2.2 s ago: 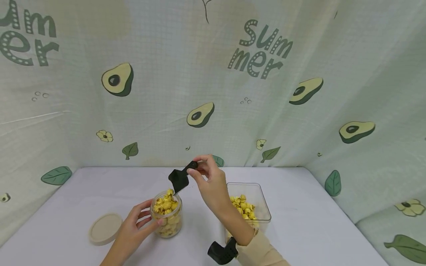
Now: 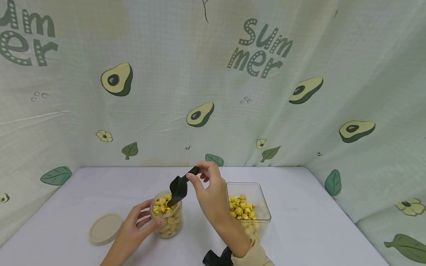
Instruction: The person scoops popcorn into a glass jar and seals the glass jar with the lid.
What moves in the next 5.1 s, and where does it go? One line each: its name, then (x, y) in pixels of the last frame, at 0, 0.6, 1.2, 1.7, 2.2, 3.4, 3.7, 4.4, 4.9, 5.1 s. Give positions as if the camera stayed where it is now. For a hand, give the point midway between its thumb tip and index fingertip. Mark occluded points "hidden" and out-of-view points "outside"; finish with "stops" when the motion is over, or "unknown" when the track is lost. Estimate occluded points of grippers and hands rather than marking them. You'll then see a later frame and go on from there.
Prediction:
black plastic scoop: (182, 185) (177, 189) (220, 178) (255, 188) (251, 200) (250, 207) stops
right hand: (191, 172) (186, 177) (245, 172) (275, 180) (262, 189) (262, 194) (250, 196) (186, 212) (175, 213) (175, 211)

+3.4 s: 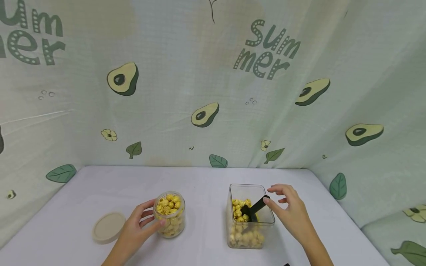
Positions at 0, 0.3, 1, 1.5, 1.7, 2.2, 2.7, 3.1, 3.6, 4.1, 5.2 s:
left hand: (159, 212) (160, 212) (159, 212) (159, 213) (159, 212) (159, 212) (159, 212) (152, 213) (124, 215) (108, 224) (106, 228)
right hand: (268, 196) (256, 198) (190, 214) (179, 214) (179, 211) (175, 211) stops

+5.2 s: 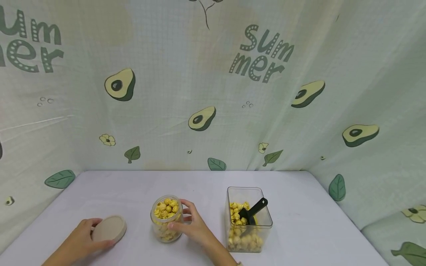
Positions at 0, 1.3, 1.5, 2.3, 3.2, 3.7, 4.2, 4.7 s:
round beige jar lid: (109, 230) (155, 204) (160, 203) (165, 206) stops
left hand: (104, 233) (153, 206) (157, 206) (164, 209) stops

